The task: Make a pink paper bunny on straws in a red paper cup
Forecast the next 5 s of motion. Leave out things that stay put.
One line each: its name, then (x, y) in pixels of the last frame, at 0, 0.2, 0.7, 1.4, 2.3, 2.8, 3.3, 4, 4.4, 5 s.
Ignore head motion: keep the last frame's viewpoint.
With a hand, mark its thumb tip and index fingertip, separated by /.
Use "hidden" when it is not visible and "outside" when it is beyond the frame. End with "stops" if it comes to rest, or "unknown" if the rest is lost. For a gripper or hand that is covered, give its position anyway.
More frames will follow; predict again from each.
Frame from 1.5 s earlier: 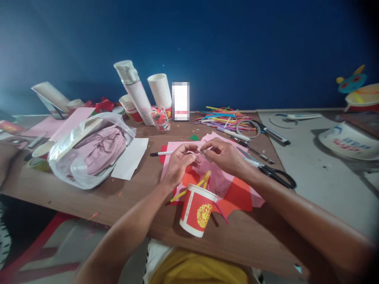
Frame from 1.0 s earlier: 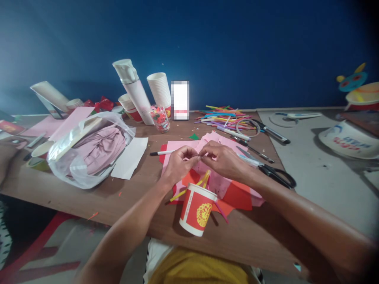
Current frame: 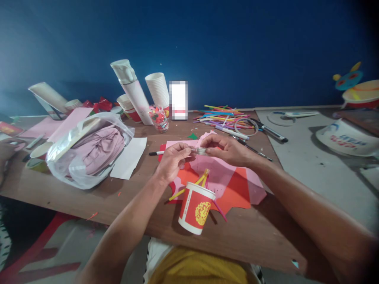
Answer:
clear tape roll: (201, 151) (204, 150) (207, 144) (205, 142) (193, 132) (187, 130) (187, 128) (191, 129) (197, 133) (193, 135)
black-handled scissors: (271, 168) (271, 168) (271, 168) (271, 168) (271, 168) (262, 167) (244, 165) (204, 161) (202, 157) (211, 149)
left hand: (193, 149)/(190, 152) (190, 147)/(187, 151) (187, 145)/(187, 148) (184, 150)/(180, 154) (177, 143)/(173, 147) (172, 140)/(168, 145) (170, 142)/(167, 146) (173, 145)/(170, 150) (179, 150)/(177, 152) (179, 149)/(175, 151)
right hand: (206, 152)/(201, 149) (210, 148)/(206, 147) (204, 149)/(202, 144) (210, 146)/(206, 140) (256, 148)/(258, 150) (276, 174)/(265, 167) unknown

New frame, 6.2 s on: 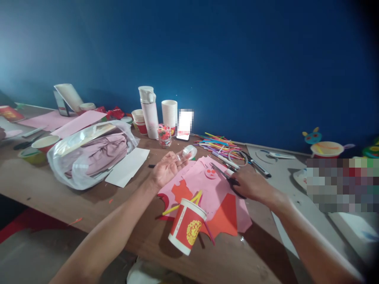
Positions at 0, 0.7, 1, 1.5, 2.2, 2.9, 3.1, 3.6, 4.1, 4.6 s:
clear tape roll: (189, 151) (202, 160) (207, 173) (214, 181) (209, 185) stops
black-handled scissors: (230, 180) (231, 190) stops
piece of clear tape: hidden hidden (185, 172) (184, 172) (179, 169) (184, 168) (184, 169) (189, 166) (191, 167) (193, 167)
left hand: (176, 157)/(172, 160) (186, 171)/(182, 169) (191, 181)/(188, 178) (182, 167)/(180, 169) (178, 163)/(179, 163) (183, 162)/(186, 164) (185, 164)/(187, 166) (189, 166)/(196, 167) (188, 165)/(193, 172) (191, 167)/(193, 174)
right hand: (236, 183)/(233, 182) (219, 175)/(215, 158) (211, 178)/(206, 167) (214, 175)/(209, 175) (210, 180)/(206, 182) (212, 179)/(206, 176) (213, 176)/(208, 173) (195, 164)/(190, 163) (198, 159)/(191, 168) (197, 165)/(199, 171)

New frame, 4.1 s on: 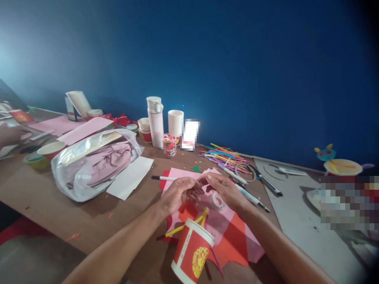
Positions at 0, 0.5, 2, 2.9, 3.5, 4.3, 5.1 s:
left hand: (196, 182)/(200, 189) (199, 184)/(201, 192) (200, 189)/(200, 191) (200, 193)/(203, 183) (198, 188)/(200, 184) stops
right hand: (206, 176)/(198, 184) (205, 182)/(207, 189) (206, 190)/(206, 191) (208, 192)/(209, 192) (207, 189)/(204, 192) (205, 191)/(202, 188) (203, 190)/(202, 188)

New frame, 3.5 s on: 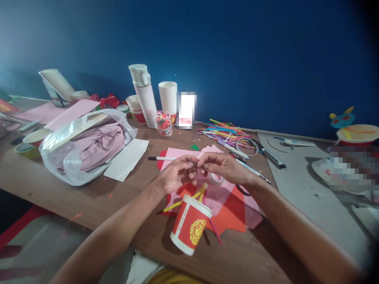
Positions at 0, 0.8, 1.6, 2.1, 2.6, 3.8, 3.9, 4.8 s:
red paper cup with straws: (191, 224) (191, 224) (191, 224) (191, 224) (191, 224) (191, 224) (191, 224) (195, 210)
piece of clear tape: (198, 164) (198, 163) (198, 163) (197, 162) (195, 162) (213, 152) stops
left hand: (193, 165)/(195, 161) (193, 164)/(195, 161) (193, 164)/(194, 161) (192, 163)/(194, 159) (194, 165)/(195, 162) (195, 162)/(199, 161) (200, 172)/(196, 177) (205, 173)/(202, 173)
right hand: (203, 166)/(199, 168) (201, 168)/(198, 165) (198, 167)/(197, 165) (201, 164)/(194, 157) (199, 165)/(194, 160) (216, 153)/(214, 153) (217, 152)/(215, 153) (216, 150)/(217, 149)

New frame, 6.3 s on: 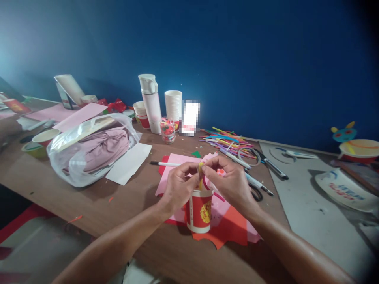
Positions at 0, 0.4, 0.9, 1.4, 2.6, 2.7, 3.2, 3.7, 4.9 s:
left hand: (206, 173)/(206, 168) (204, 174)/(206, 169) (200, 168)/(204, 169) (199, 167)/(203, 168) (199, 167)/(203, 166) (199, 167)/(203, 167) (199, 167)/(204, 168) (197, 165)/(202, 169) (206, 172)/(208, 168)
right hand: (206, 167)/(205, 170) (205, 168)/(206, 170) (205, 168)/(204, 170) (207, 168)/(202, 167) (206, 166)/(204, 165) (206, 165)/(205, 167) (209, 165)/(206, 169) (208, 165)/(203, 159) (205, 167)/(206, 169)

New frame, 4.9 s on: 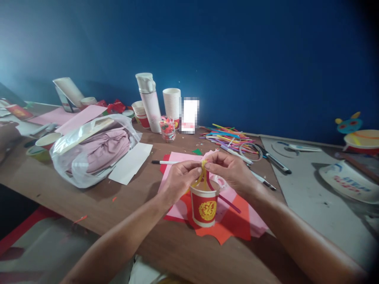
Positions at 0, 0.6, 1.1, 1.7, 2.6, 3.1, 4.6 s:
red paper cup with straws: (204, 204) (205, 206) (203, 211) (201, 205) (197, 202) (198, 205) (200, 185)
left hand: (206, 169)/(208, 165) (206, 170)/(205, 166) (206, 170)/(203, 170) (206, 171)/(204, 172) (210, 174)/(206, 176) (201, 171)/(201, 175) (190, 161)/(198, 161)
right hand: (205, 164)/(206, 166) (205, 165)/(206, 168) (203, 166)/(204, 170) (202, 165)/(200, 162) (202, 164)/(201, 168) (210, 155)/(203, 155) (209, 186)/(205, 191)

